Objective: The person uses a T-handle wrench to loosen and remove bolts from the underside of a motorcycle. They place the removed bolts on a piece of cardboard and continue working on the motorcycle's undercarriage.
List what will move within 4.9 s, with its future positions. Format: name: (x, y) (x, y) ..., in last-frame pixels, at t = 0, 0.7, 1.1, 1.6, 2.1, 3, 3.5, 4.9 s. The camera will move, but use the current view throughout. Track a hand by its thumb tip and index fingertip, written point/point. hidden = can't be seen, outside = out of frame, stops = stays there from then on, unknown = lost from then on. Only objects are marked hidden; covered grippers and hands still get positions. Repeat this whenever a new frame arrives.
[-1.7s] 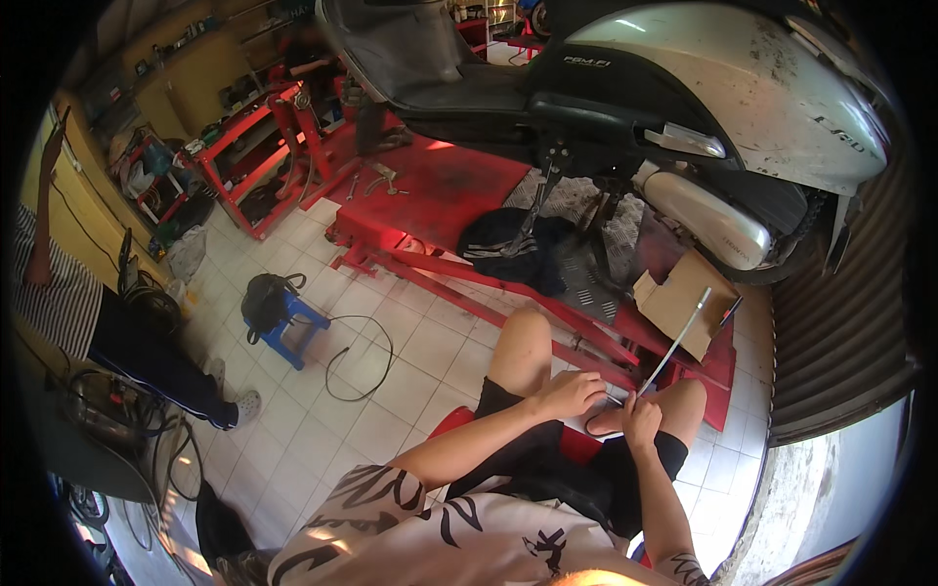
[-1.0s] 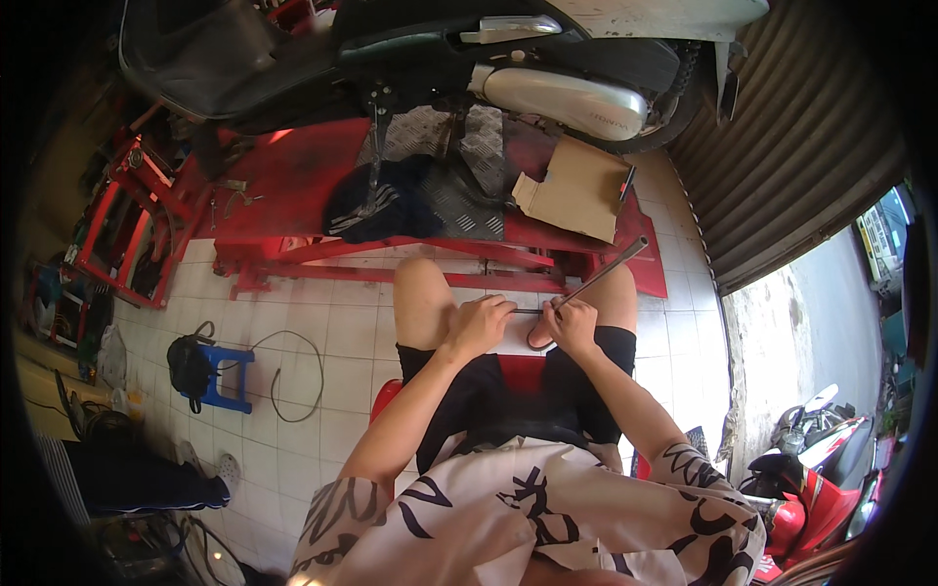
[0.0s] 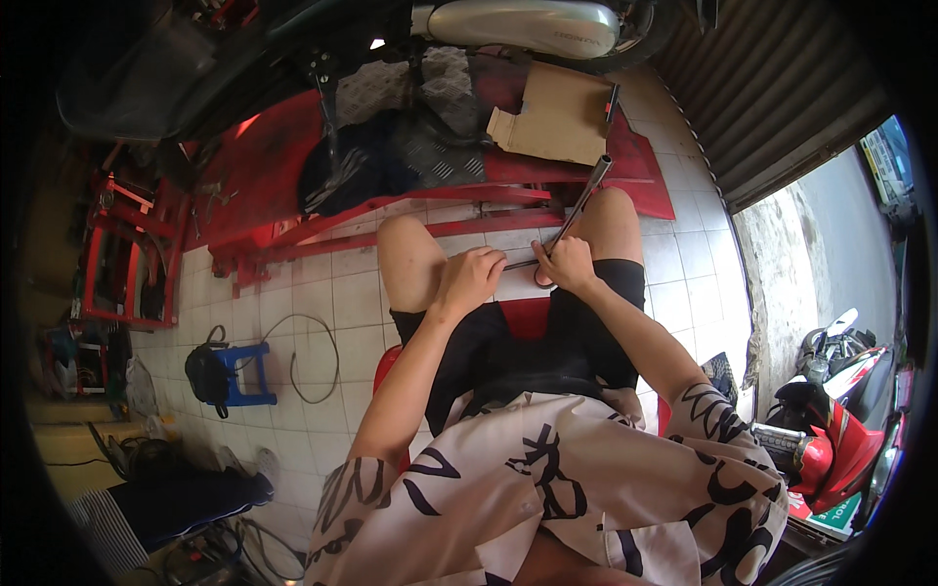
metal T-handle wrench: (575, 214) (605, 223) (602, 264) (598, 262) (589, 264) (583, 314) (591, 297) (571, 237)

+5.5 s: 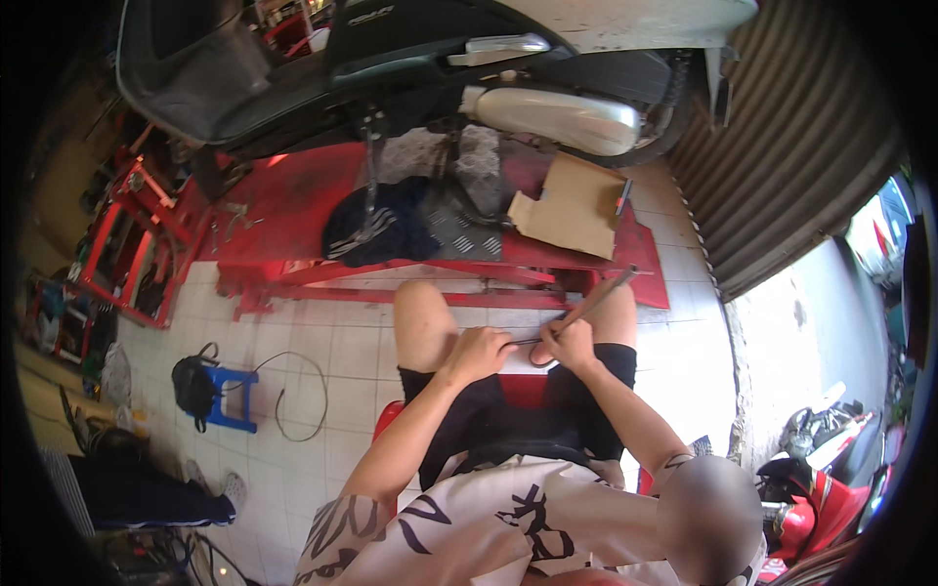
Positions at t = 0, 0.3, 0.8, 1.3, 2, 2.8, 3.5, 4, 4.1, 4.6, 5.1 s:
metal T-handle wrench: (583, 308) (573, 257) (547, 216) (538, 155) (528, 129) (513, 139) (492, 136) (473, 132) (462, 133) (467, 119) (476, 128)
left hand: (513, 348)/(509, 345) (518, 341)/(509, 340) (526, 335)/(518, 341) (514, 334)/(509, 338) (512, 323)/(510, 326) (501, 320)/(502, 328) (497, 326)/(494, 333) (448, 288)/(440, 273) (440, 254)/(408, 218) (464, 146)/(455, 168) (473, 159)/(460, 195)
right hand: (544, 326)/(551, 333) (552, 315)/(559, 313) (564, 278)/(560, 286) (557, 177)/(540, 185) (548, 150)/(552, 155) (543, 164)/(531, 167) (503, 150)/(500, 156) (466, 140)/(455, 153) (451, 140)/(440, 155) (446, 129)/(436, 141) (457, 136)/(453, 151)

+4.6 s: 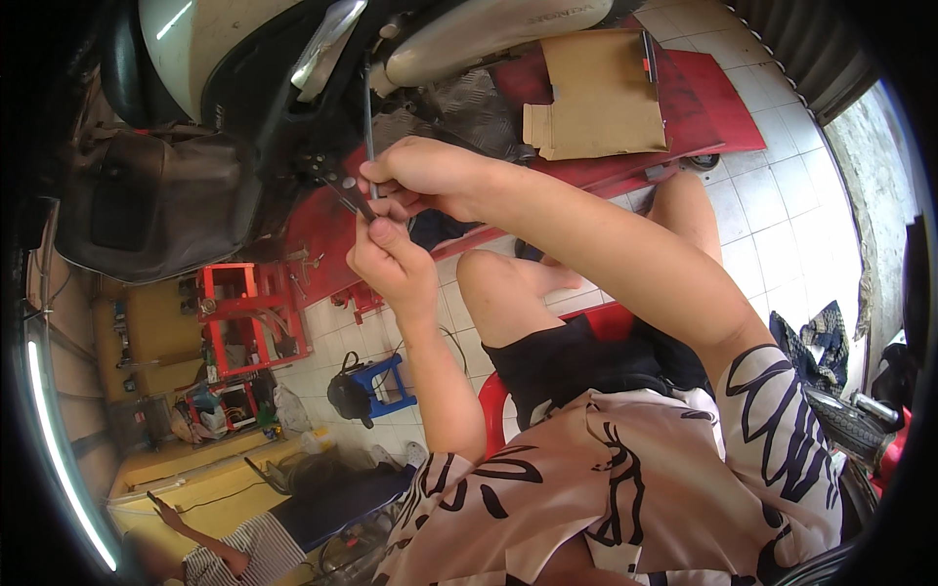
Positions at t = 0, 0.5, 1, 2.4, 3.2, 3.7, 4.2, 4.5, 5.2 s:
metal T-handle wrench: (371, 151) (387, 150) (416, 143) (372, 159) (386, 164) (401, 148) (391, 166) (380, 166) (364, 169)
left hand: (371, 216)/(398, 211) (392, 219)/(421, 236) (483, 202)/(477, 224) (332, 249)/(373, 235) (431, 221)/(411, 239) (401, 218)/(453, 211) (374, 245)/(329, 245) (351, 262)/(292, 276) (421, 265)/(368, 243)
right hand: (364, 170)/(364, 193) (379, 170)/(385, 192) (411, 159)/(417, 183) (363, 151)/(367, 175) (373, 148)/(384, 171) (382, 134)/(397, 159) (403, 176)/(391, 196) (397, 190)/(376, 206) (369, 182)/(354, 199)

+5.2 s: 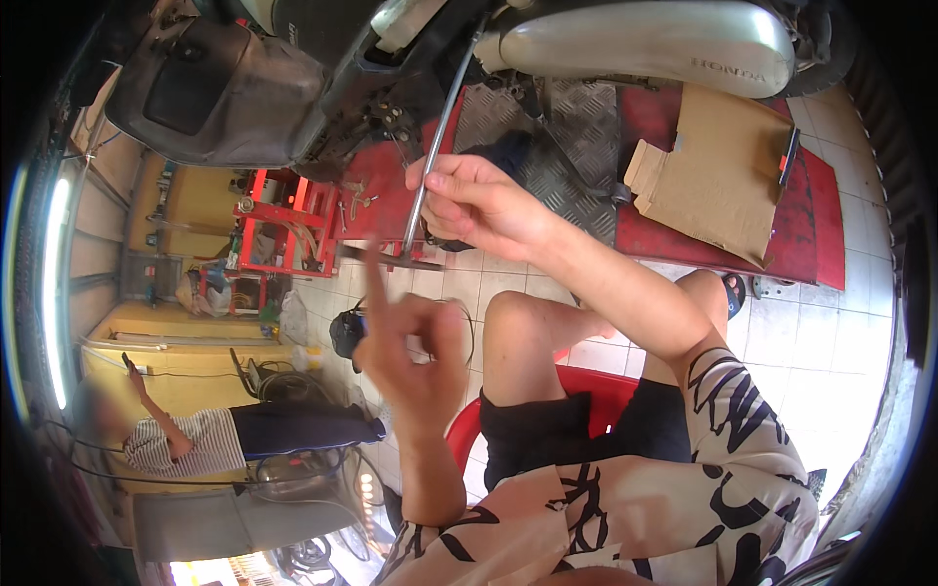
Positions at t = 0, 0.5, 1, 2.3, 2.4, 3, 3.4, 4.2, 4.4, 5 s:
metal T-handle wrench: (431, 158) (454, 163) (441, 161) (433, 153) (443, 156) (441, 162) (454, 161) (464, 163) (472, 166) (486, 167)
left hand: (452, 296)/(404, 248) (519, 315)/(469, 238) (543, 327)/(506, 256) (467, 322)/(426, 265) (537, 327)/(508, 257) (529, 324)/(478, 259) (547, 324)/(506, 251) (488, 294)/(435, 260) (594, 334)/(569, 275) (504, 307)/(434, 249)
right hand: (432, 173)/(409, 186) (474, 149)/(436, 164) (494, 144)/(433, 157) (505, 130)/(426, 136) (518, 128)/(440, 131) (522, 125)/(444, 128) (529, 115)/(488, 141) (540, 116)/(465, 119) (542, 106)/(511, 137) (554, 101)/(509, 118)

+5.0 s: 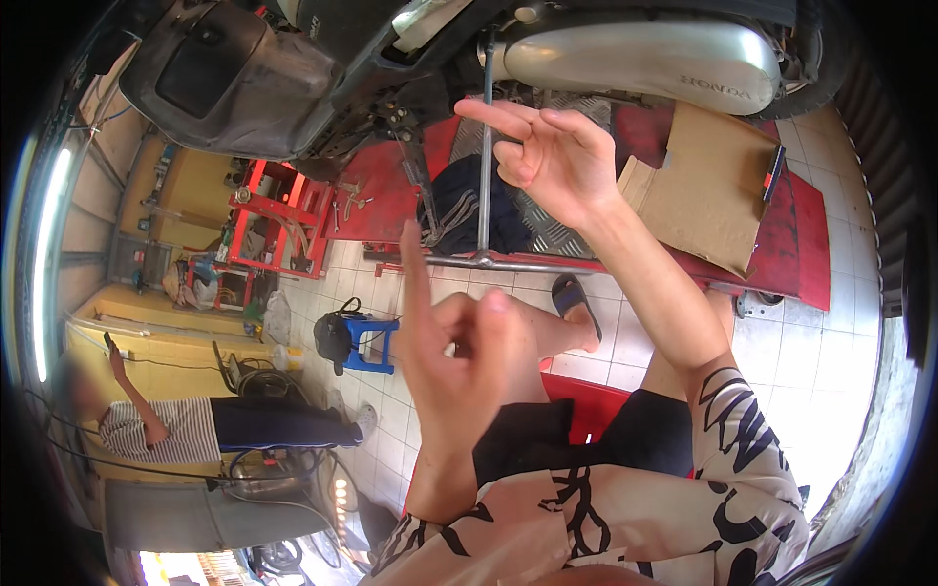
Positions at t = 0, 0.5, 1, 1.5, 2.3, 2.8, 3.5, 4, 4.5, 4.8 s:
metal T-handle wrench: (487, 161) (517, 172) (591, 262) (612, 253) (583, 227) (522, 210) (535, 200) (522, 201) (494, 198) (494, 192)
small metal bolt: hidden hidden hidden (557, 80) (709, 221) stops
left hand: (494, 292)/(431, 234) (412, 288)/(388, 245) (503, 50)/(477, 45) (547, 82)/(537, 81) (602, 322)/(607, 293) (538, 309)/(538, 294) (543, 307)/(541, 290) (532, 300)/(531, 283) (481, 294)/(482, 275) (489, 298)/(486, 275)
right hand: (553, 107)/(511, 119) (542, 102)/(514, 133) (596, 253)/(589, 268) (619, 218)/(617, 260) (578, 162)/(579, 194) (519, 199)/(501, 188) (541, 182)/(518, 145) (527, 172)/(504, 139) (535, 174)/(513, 132) (541, 174)/(513, 139)

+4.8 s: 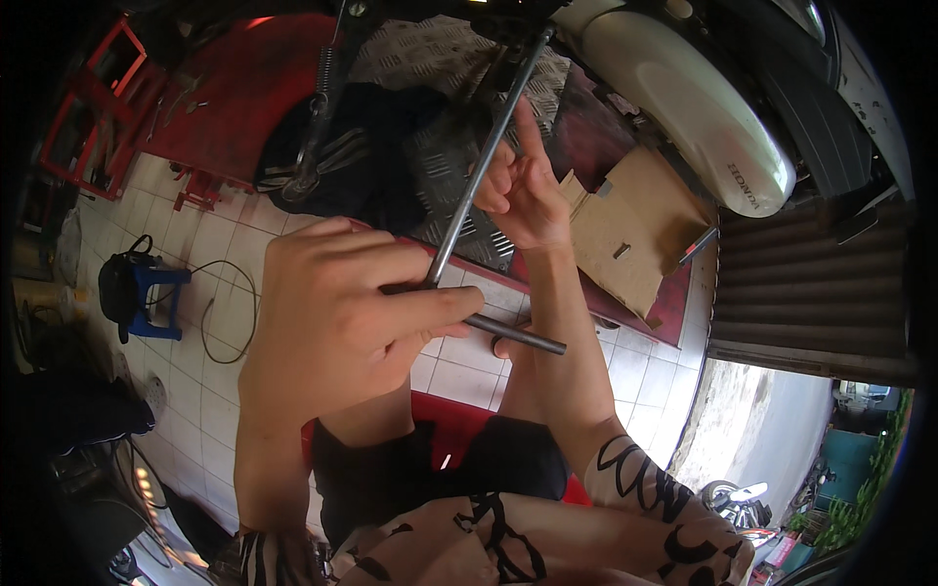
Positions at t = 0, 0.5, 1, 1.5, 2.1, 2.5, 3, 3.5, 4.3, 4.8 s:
metal T-handle wrench: (487, 161) (505, 166) (497, 160) (462, 152) (479, 161) (507, 176) (520, 187) (512, 182) (511, 200) (507, 184)
left hand: (449, 338)/(459, 301) (481, 293)/(429, 307) (457, 300)/(457, 302) (338, 238)/(366, 205) (463, 328)/(450, 262) (479, 347)/(431, 250) (499, 366)/(472, 282) (525, 389)/(504, 292) (514, 375)/(480, 290) (516, 325)/(498, 357)
right hand: (544, 164)/(513, 97) (537, 167)/(479, 116) (512, 202)/(425, 164) (440, 199)/(413, 212) (446, 185)/(433, 196) (507, 168)/(482, 182) (547, 154)/(517, 163) (532, 146)/(503, 150) (539, 139)/(509, 139) (529, 138)/(499, 143)

